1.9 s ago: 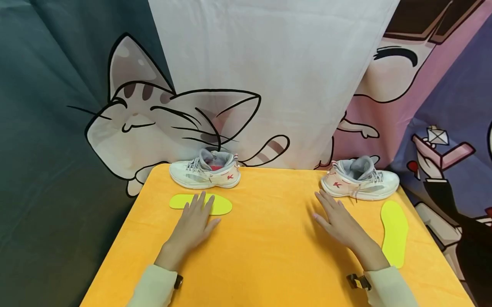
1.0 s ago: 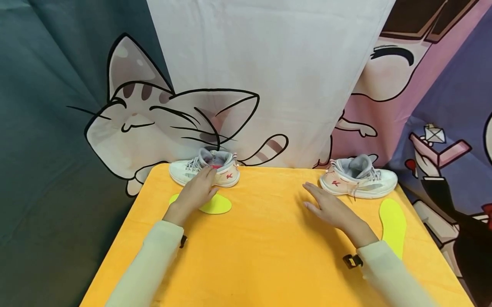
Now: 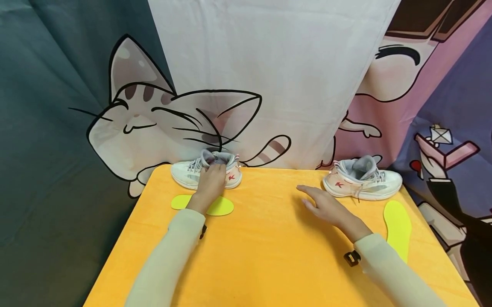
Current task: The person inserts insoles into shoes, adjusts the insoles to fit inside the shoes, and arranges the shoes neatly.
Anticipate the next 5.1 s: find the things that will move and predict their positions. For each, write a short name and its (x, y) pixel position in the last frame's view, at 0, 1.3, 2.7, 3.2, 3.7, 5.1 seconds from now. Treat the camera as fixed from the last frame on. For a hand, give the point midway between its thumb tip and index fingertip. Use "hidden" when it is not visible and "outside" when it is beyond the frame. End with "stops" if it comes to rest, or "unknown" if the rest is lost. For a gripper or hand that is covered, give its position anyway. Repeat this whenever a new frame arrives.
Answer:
white sneaker: (207, 171) (216, 175) (265, 200) (266, 203) (266, 203) (273, 208)
left hand: (224, 173) (231, 180) (271, 217) (263, 214) (257, 202) (264, 200)
right hand: (300, 195) (294, 192) (281, 200) (279, 201) (278, 202) (281, 214)

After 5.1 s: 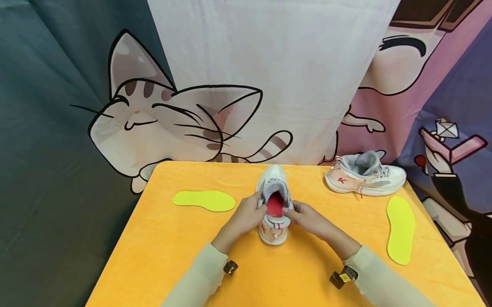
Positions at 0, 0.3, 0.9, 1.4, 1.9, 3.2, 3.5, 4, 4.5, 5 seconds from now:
left hand: (265, 197) (266, 193) (271, 188) (273, 181) (271, 177) (279, 177) (279, 176) (279, 176) (279, 182) (272, 197)
right hand: (283, 210) (284, 203) (283, 207) (283, 208) (283, 210) (283, 210) (284, 213) (284, 215) (287, 202) (283, 199)

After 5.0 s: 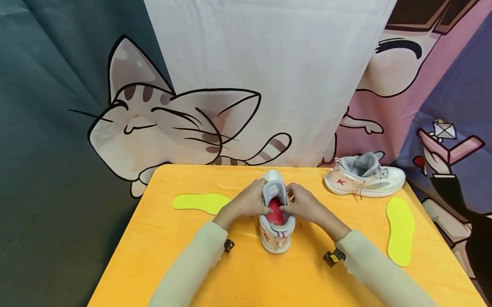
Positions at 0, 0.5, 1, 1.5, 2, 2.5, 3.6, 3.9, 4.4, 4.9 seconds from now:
left hand: (271, 199) (267, 195) (262, 194) (261, 194) (265, 198) (263, 195) (209, 192) (205, 196) (204, 199) (201, 202)
right hand: (283, 201) (284, 198) (285, 196) (286, 197) (285, 199) (286, 200) (304, 202) (311, 205) (320, 207) (325, 204)

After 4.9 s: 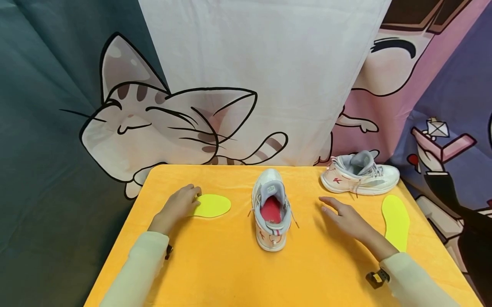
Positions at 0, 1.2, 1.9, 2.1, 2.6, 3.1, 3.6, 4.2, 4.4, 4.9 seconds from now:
yellow insole: (201, 206) (215, 206) (244, 203) (251, 200) (265, 192) (270, 178) (277, 171) (276, 177) (275, 180) (277, 181)
left hand: (198, 202) (206, 202) (233, 199) (240, 197) (253, 190) (256, 180) (263, 175) (262, 164) (261, 155) (260, 159)
right hand: (321, 203) (317, 197) (306, 197) (301, 198) (284, 200) (278, 196) (282, 193) (283, 198) (284, 200) (287, 198)

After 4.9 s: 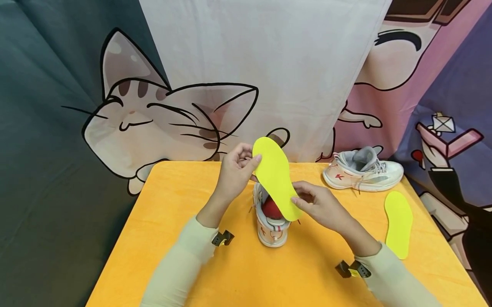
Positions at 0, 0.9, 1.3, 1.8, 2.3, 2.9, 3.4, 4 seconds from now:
yellow insole: (277, 178) (278, 175) (279, 175) (290, 175) (295, 178) (304, 189) (307, 198) (314, 188)
left hand: (260, 155) (266, 172) (267, 172) (254, 166) (264, 168) (275, 184) (273, 182) (265, 185)
right hand: (287, 194) (280, 178) (278, 178) (292, 177) (298, 182) (308, 193) (311, 202) (310, 191)

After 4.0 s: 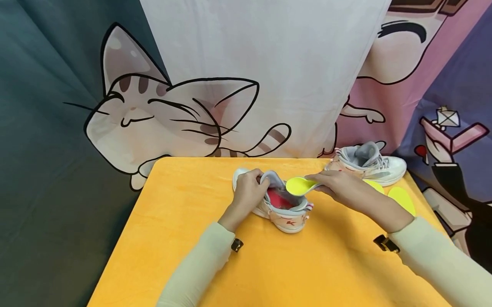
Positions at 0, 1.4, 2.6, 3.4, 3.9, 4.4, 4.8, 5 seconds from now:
yellow insole: (315, 184) (289, 189) (294, 194) (281, 196) (276, 195) (272, 194) (279, 197) (280, 198)
left hand: (265, 180) (265, 181) (246, 185) (246, 187) unknown
right hand: (311, 187) (277, 191) (304, 204) (294, 199) (285, 197) (280, 200) (285, 201) (288, 203)

